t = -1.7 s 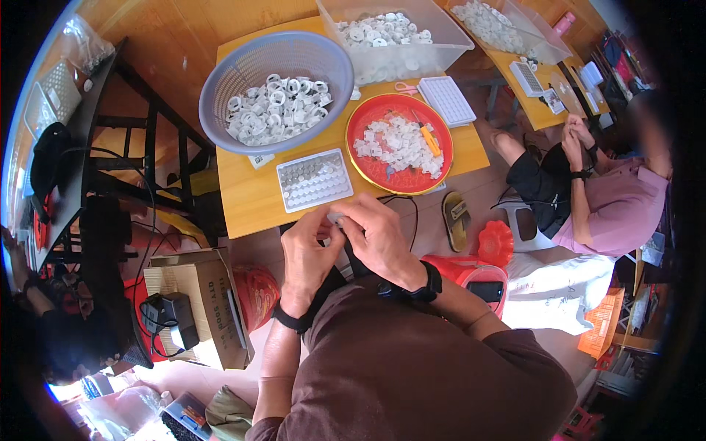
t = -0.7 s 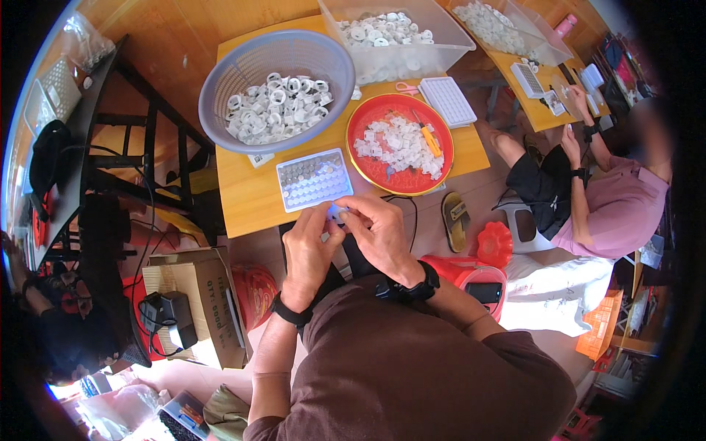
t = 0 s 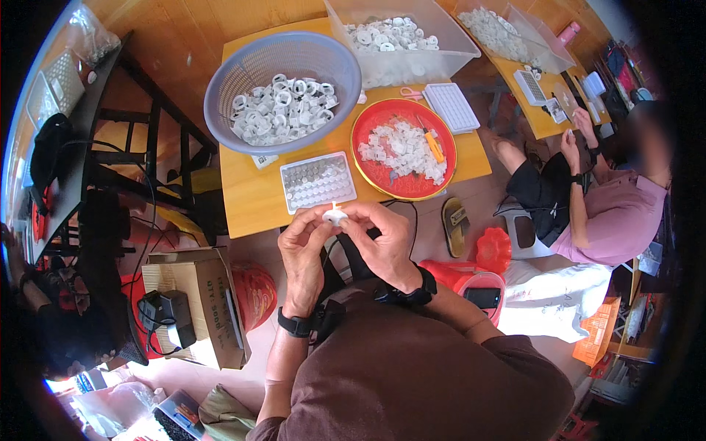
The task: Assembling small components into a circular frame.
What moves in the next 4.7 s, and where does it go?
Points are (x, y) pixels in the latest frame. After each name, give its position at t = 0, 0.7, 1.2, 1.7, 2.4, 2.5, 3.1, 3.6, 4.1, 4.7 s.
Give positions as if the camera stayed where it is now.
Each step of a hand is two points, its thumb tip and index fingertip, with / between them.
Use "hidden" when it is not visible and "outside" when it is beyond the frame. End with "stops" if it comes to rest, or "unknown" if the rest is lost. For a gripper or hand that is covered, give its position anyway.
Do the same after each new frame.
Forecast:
white circular plastic frame: (335, 216) (349, 163) hidden hidden hidden hidden hidden hidden hidden hidden
white circular plastic frame: hidden hidden hidden hidden (301, 113) (315, 151) (325, 215) (330, 221) (333, 215) (329, 220)
left hand: (328, 225)/(328, 207) (311, 216)/(305, 196) (290, 231)/(291, 221) (292, 233)/(293, 224) (289, 227)/(291, 218) (289, 221)/(293, 211) (317, 209)/(317, 203) (320, 219)/(318, 206) (324, 222)/(328, 205) (327, 229)/(324, 209)
right hand: (345, 222)/(343, 210) (361, 164)/(360, 158) (342, 108)/(336, 98) (312, 124)/(305, 117) (313, 107)/(303, 111) (327, 137)/(308, 144) (334, 201)/(318, 207) (335, 217)/(335, 216) (345, 215)/(345, 211) (341, 224)/(342, 215)

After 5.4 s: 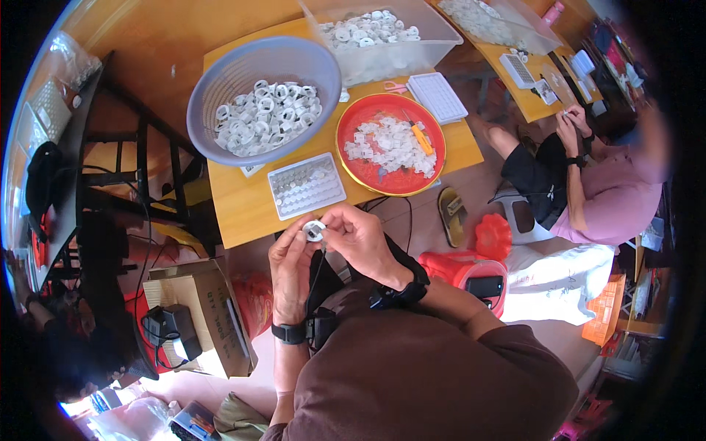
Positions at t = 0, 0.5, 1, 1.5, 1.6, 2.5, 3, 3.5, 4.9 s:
white circular plastic frame: (313, 230) (283, 242) (283, 243) (289, 237) (292, 236) (301, 232) (298, 231) (300, 231) (308, 232)
left hand: (303, 235)/(305, 217) (268, 245)/(279, 228) (266, 244)/(279, 229) (277, 238)/(284, 224) (280, 237)/(287, 223) (291, 230)/(298, 218) (282, 230)/(294, 217) (283, 231)/(297, 220) (292, 232)/(303, 221)
right hand: (323, 231)/(324, 224) (295, 208)/(296, 207) (283, 201)/(285, 199) (298, 233)/(297, 229) (301, 232)/(300, 228) (311, 232)/(313, 230) (329, 181)/(326, 178) (322, 178)/(322, 174) (324, 225)/(319, 218)

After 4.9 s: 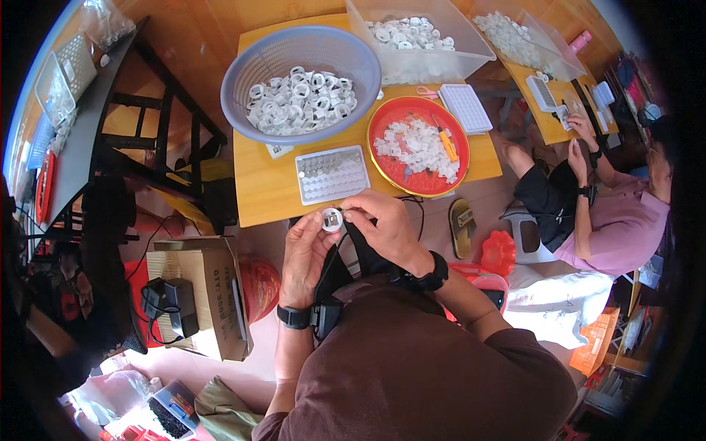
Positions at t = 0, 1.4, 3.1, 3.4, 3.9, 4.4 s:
small translucent plastic cover: hidden hidden hidden hidden (413, 171) (337, 205)
left hand: (316, 216)/(327, 208) (323, 218)/(334, 209) (330, 211)/(341, 203) (320, 206)/(331, 198) (320, 209)/(331, 199) (319, 205)/(329, 193)
right hand: (349, 213)/(346, 206) (342, 228)/(333, 218) (361, 205)/(360, 196) (426, 172)/(424, 165) (419, 176)/(421, 170) (349, 204)/(344, 198)

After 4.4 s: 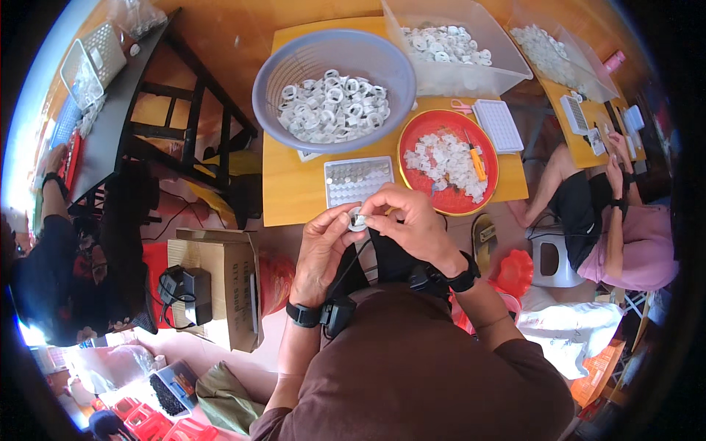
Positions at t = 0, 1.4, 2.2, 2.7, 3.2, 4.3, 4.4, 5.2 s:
white circular plastic frame: (357, 220) (367, 218) (367, 217) (371, 217) (371, 215) (373, 218) (373, 217) (365, 216)
left hand: (342, 216)/(353, 204) (364, 220)/(368, 210) (365, 218)/(365, 210) (362, 213)/(363, 203) (363, 216)/(363, 208) (371, 227)/(369, 208) (370, 226)/(369, 208) (358, 223)/(362, 206)
right hand: (371, 219)/(367, 212) (376, 219)/(378, 214) (373, 218)/(374, 216) (378, 214)/(377, 208) (377, 222)/(375, 211) (387, 223)/(384, 213) (386, 222)/(384, 212) (373, 220)/(376, 214)

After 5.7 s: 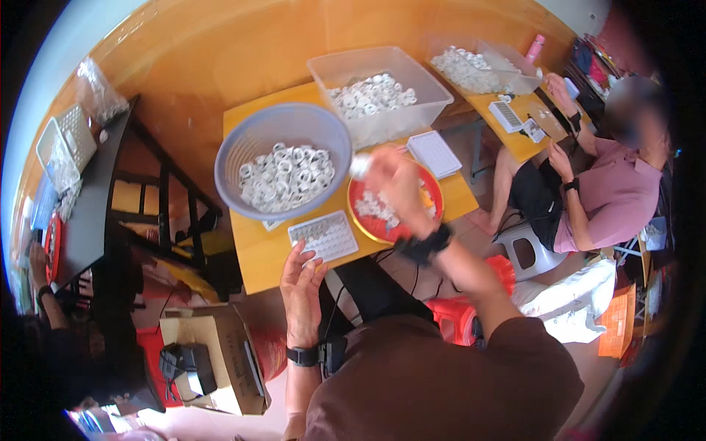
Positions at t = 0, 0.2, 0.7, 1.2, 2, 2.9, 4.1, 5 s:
white circular plastic frame: hidden hidden hidden hidden (298, 161) (334, 280) (316, 282) (321, 277)
left hand: (310, 262)/(304, 245) (301, 273)/(301, 260) (301, 281)/(302, 272) (303, 283)/(304, 274) (310, 281)/(313, 273) (321, 280)/(328, 268) (301, 284)/(311, 272) (311, 280)/(314, 268)
right hand: (371, 170)/(370, 166) (371, 125)/(367, 112) (300, 179)/(292, 171) (297, 204)/(282, 198) (295, 179)/(297, 170) (334, 280)/(331, 273) (328, 228)/(327, 226) (331, 276)/(323, 270)

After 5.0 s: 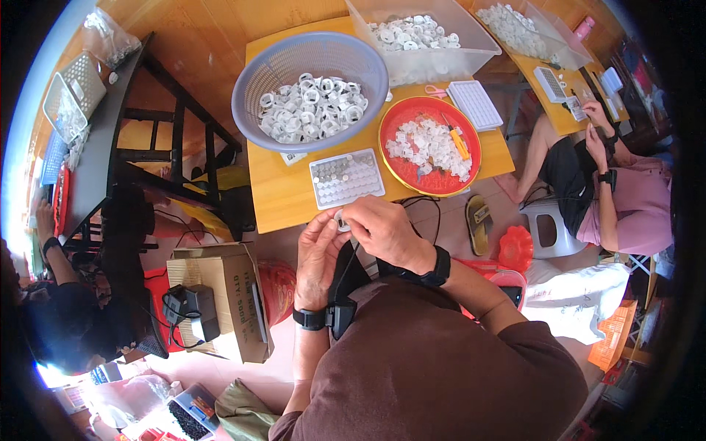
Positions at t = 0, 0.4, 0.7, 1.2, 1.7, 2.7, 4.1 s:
right hand: (353, 220)/(346, 213) (356, 223)/(349, 214) (363, 213)/(358, 206) (362, 168)/(354, 156) (367, 175)/(358, 168) (348, 208)/(349, 205) (356, 213)/(357, 210)

